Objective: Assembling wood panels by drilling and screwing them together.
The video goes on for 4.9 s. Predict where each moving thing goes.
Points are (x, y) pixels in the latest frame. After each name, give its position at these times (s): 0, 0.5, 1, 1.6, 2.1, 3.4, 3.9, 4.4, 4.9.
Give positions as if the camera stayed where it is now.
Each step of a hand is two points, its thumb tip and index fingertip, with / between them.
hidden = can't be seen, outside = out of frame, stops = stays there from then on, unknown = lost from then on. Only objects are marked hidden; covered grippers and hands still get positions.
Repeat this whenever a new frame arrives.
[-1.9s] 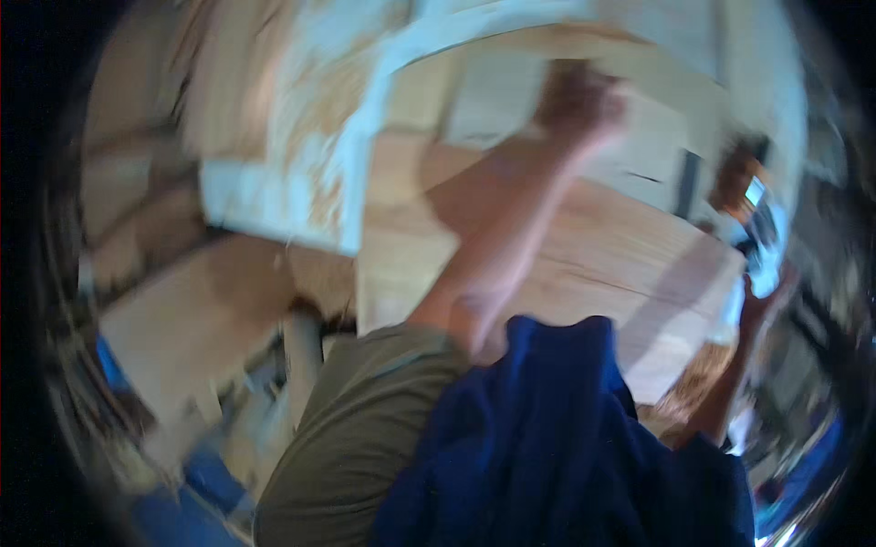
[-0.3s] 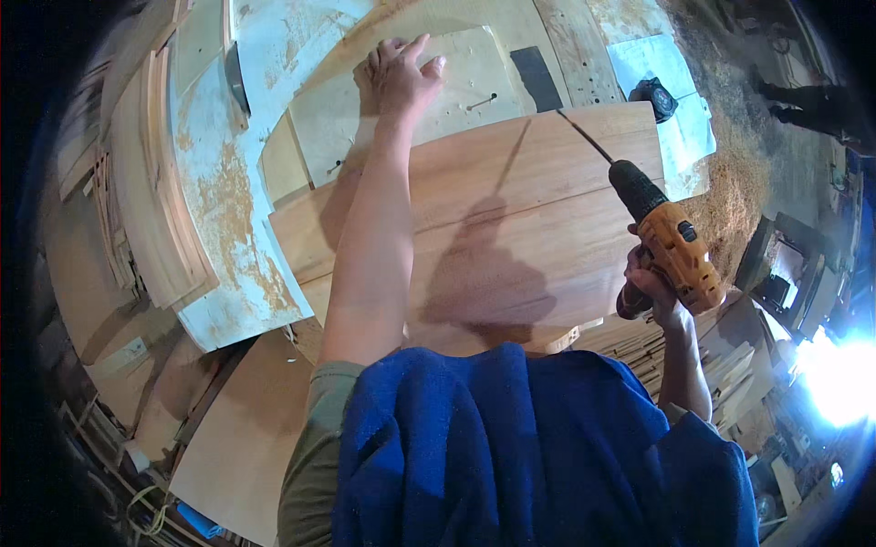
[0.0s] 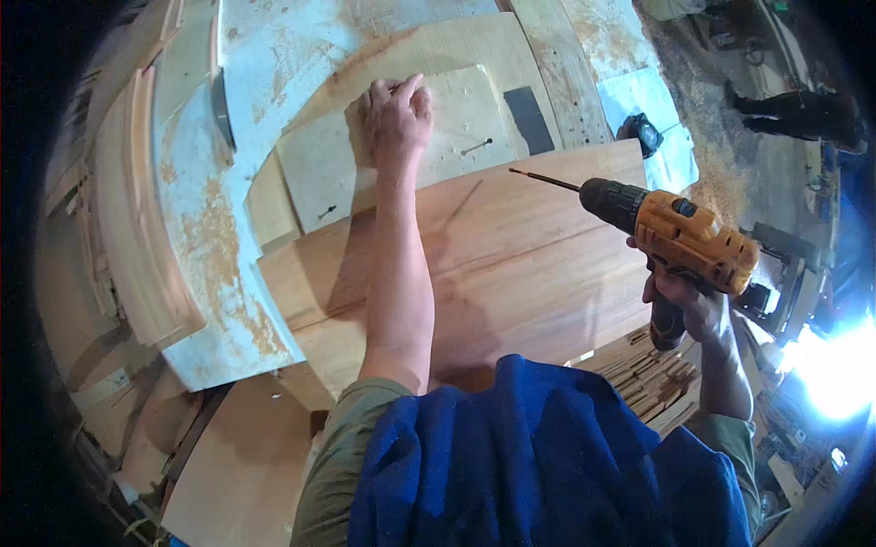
orange and black cordless drill: (677, 239) (699, 172) (672, 159) (667, 147) (687, 153) (625, 152) (598, 158) (520, 274) (552, 259)
left hand: (425, 88)/(417, 73) (440, 91)/(433, 79) (445, 90)/(440, 75) (453, 90)/(444, 74) (453, 91)/(447, 79) (464, 88)/(454, 79) (455, 89)/(445, 79) (506, 90)/(499, 77) (506, 98)/(498, 88)
right hand: (665, 274)/(656, 241) (711, 246)/(687, 214) (702, 226)/(687, 201) (691, 214)/(695, 201) (707, 229)/(699, 186) (687, 211)/(679, 186) (683, 200)/(676, 182) (606, 222)/(590, 190) (674, 178)/(656, 144)

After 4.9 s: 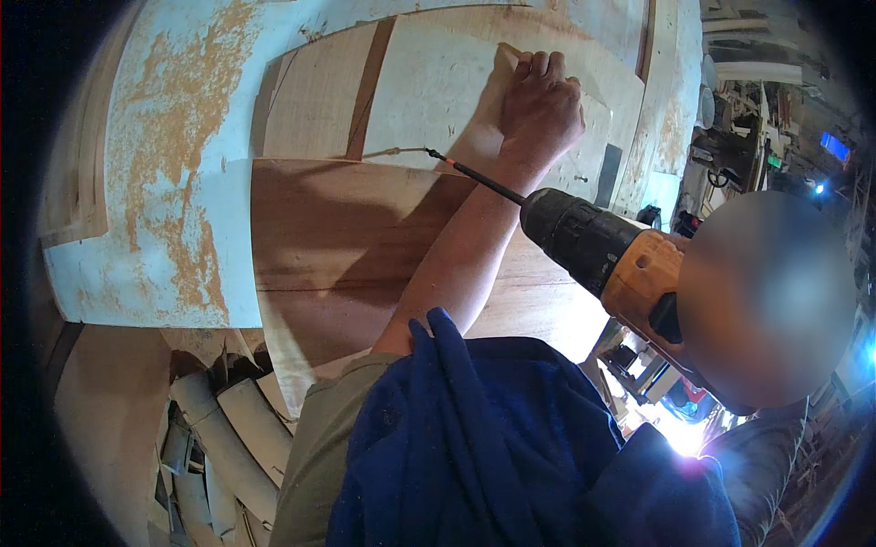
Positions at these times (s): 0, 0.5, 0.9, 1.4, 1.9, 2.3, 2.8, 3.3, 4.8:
orange and black cordless drill: (650, 287) (638, 220) (625, 199) (612, 195) (565, 215) (764, 245) (653, 156) (657, 142) (686, 130)
left hand: (558, 102)/(555, 88) (563, 101)/(560, 89) (569, 103)/(565, 89) (558, 103)/(553, 90) (534, 91)/(533, 75) (460, 40)/(466, 32) (390, 162)/(378, 119) (208, 368)/(196, 379) (210, 266)/(204, 246)
right hand: (700, 252)/(696, 222) (533, 79)/(538, 78) (580, 90)/(585, 87) (564, 95)/(553, 87) (480, 177)/(470, 136) (623, 231)/(639, 200) (620, 153)/(635, 130) (614, 152)/(633, 130) (417, 295)/(405, 292)

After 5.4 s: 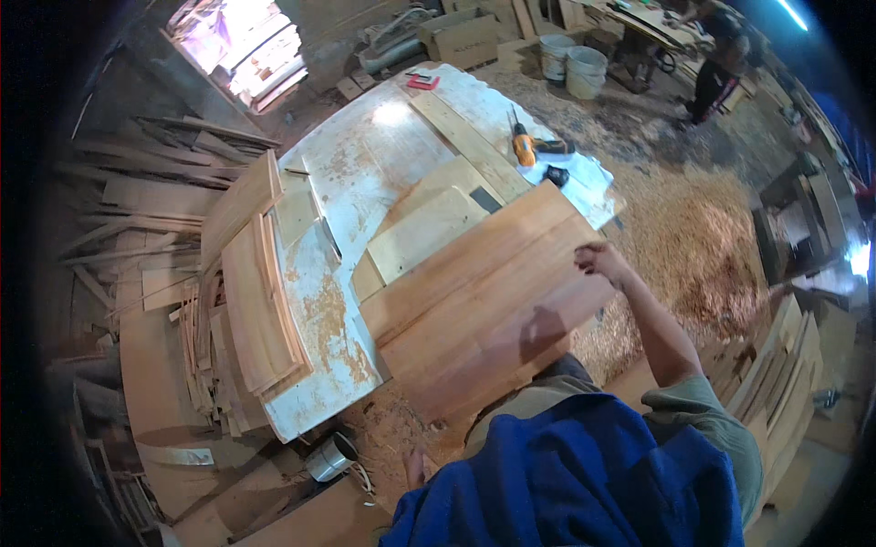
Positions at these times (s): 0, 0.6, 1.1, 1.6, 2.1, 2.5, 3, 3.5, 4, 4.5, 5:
orange and black cordless drill: (528, 146) (570, 179) (606, 206) (404, 453) (345, 419) (309, 392) stops
long thin wood strip: hidden hidden hidden hidden hidden (350, 241) (350, 241) (350, 241) (350, 241) (363, 224) (342, 242)
left hand: (417, 442)/(419, 441) (546, 539)/(545, 544) (528, 533)/(529, 536) (473, 530)/(475, 531) (498, 532)/(497, 532) (441, 480)/(441, 476) (395, 405)/(394, 401) (348, 344)/(348, 342) (327, 221)/(332, 214) (353, 194)/(361, 189) (348, 202)/(352, 198)
right hand: (576, 255)/(574, 256) (600, 184)/(594, 169) (646, 220)/(641, 201) (456, 427)/(440, 409) (364, 431)/(377, 417) (357, 418)/(360, 397) (531, 392)/(535, 390) (478, 401)/(482, 404) (516, 460)/(516, 465) (494, 476)/(491, 482) (485, 474)/(482, 480)

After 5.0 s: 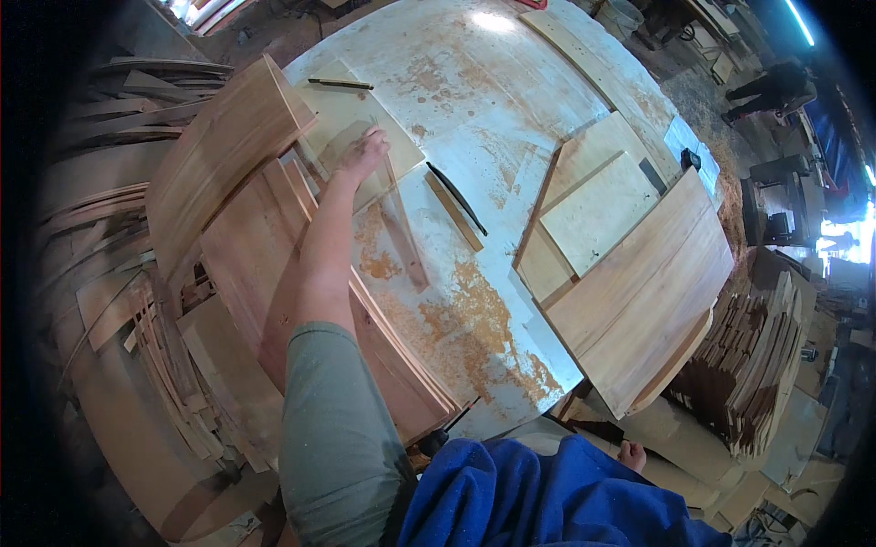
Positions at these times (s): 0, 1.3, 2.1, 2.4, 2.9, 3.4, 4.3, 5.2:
long thin wood strip: (401, 212) (430, 121) (518, 280) (513, 315) (553, 318) (586, 348) (696, 363) (725, 274)
short thin wood strip: (454, 212) (454, 212) (454, 212) (454, 212) (448, 227) (787, 474) (800, 427) hidden
left hand: (383, 147)/(385, 140) (346, 239)/(320, 222) (341, 231)/(317, 211) (349, 230)/(330, 211) (383, 234)/(374, 226) (541, 354)/(543, 346) (702, 369)/(702, 364) (637, 375)/(625, 364)
right hand: (625, 441)/(623, 448) (486, 162)/(479, 151) (562, 355)/(558, 332) (569, 379)/(561, 362) (617, 411)/(610, 388) (627, 429)/(629, 404) (676, 403)/(672, 399) (725, 302)/(720, 291)

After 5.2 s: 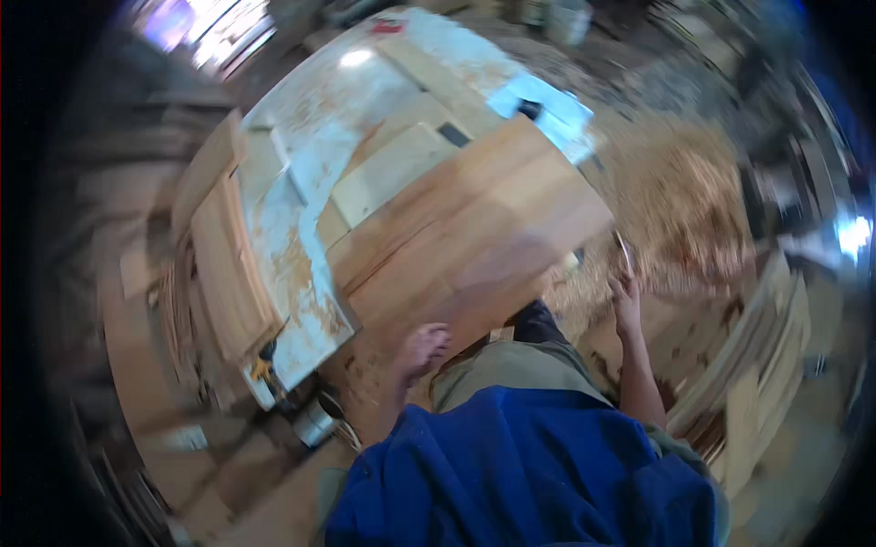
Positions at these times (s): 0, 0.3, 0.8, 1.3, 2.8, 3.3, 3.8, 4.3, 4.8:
wide reddish wood panel: (472, 239) (472, 239) (472, 239) (472, 239) (472, 239) (419, 268) (395, 278) (390, 270) (390, 268)
pale plywood jig with screwed-on board: (387, 167) (387, 167) (387, 167) (387, 167) (387, 167) (374, 183) (373, 189) (373, 182) (372, 178)
left hand: (443, 335)/(445, 328) (385, 397)/(393, 397) (430, 390)/(440, 383) (444, 393)/(451, 388) (461, 401)/(455, 395) (391, 351)/(380, 337) (396, 345)/(391, 326) (393, 339)/(387, 315) (387, 330)/(381, 309)
right hand: (612, 285)/(620, 278) (596, 274)/(584, 280) (569, 297)/(566, 302) (577, 302)/(575, 303) (581, 282)/(582, 285) (577, 303)/(568, 301) (525, 329)/(518, 332) (530, 322)/(525, 332) (526, 313)/(519, 322)

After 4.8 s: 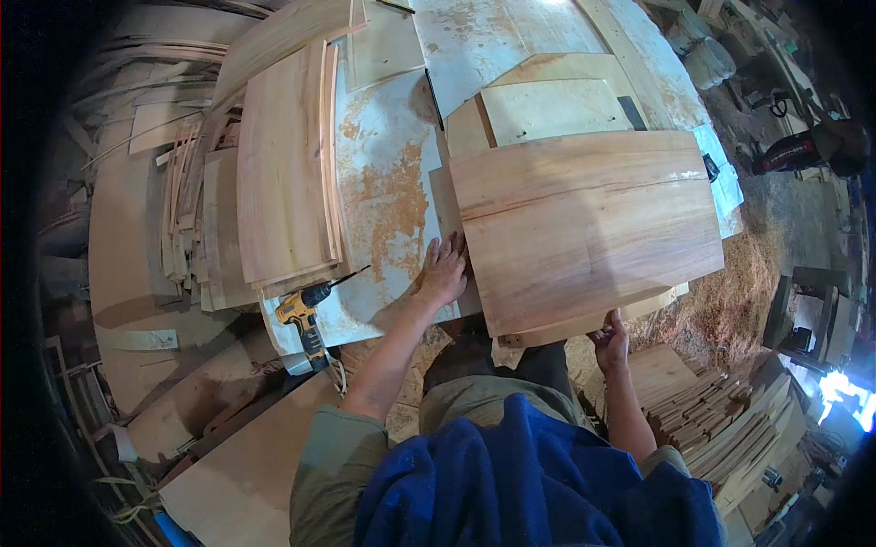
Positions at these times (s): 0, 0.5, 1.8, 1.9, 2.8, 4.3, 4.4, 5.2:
wide reddish wood panel: (589, 230) (586, 214) (585, 199) (585, 192) (579, 169) (579, 167) (578, 164) (575, 152)
pale plywood jig with screwed-on board: (550, 105) (548, 92) (543, 98) (544, 92) (536, 74) (534, 71) (533, 67) (530, 55)
left hand: (462, 276)/(462, 249) (462, 260)/(464, 232) (499, 312)/(490, 295) (499, 308)/(489, 294) (495, 281)/(485, 269) (480, 280)/(480, 273) (480, 278)/(481, 270) (473, 261)/(472, 251)
right hand: (618, 310)/(609, 317) (620, 295)/(607, 294) (598, 294)/(600, 267) (597, 287)/(599, 261) (593, 263)/(594, 236) (586, 260)/(587, 237) (586, 257)/(587, 233) (580, 240)/(583, 216)

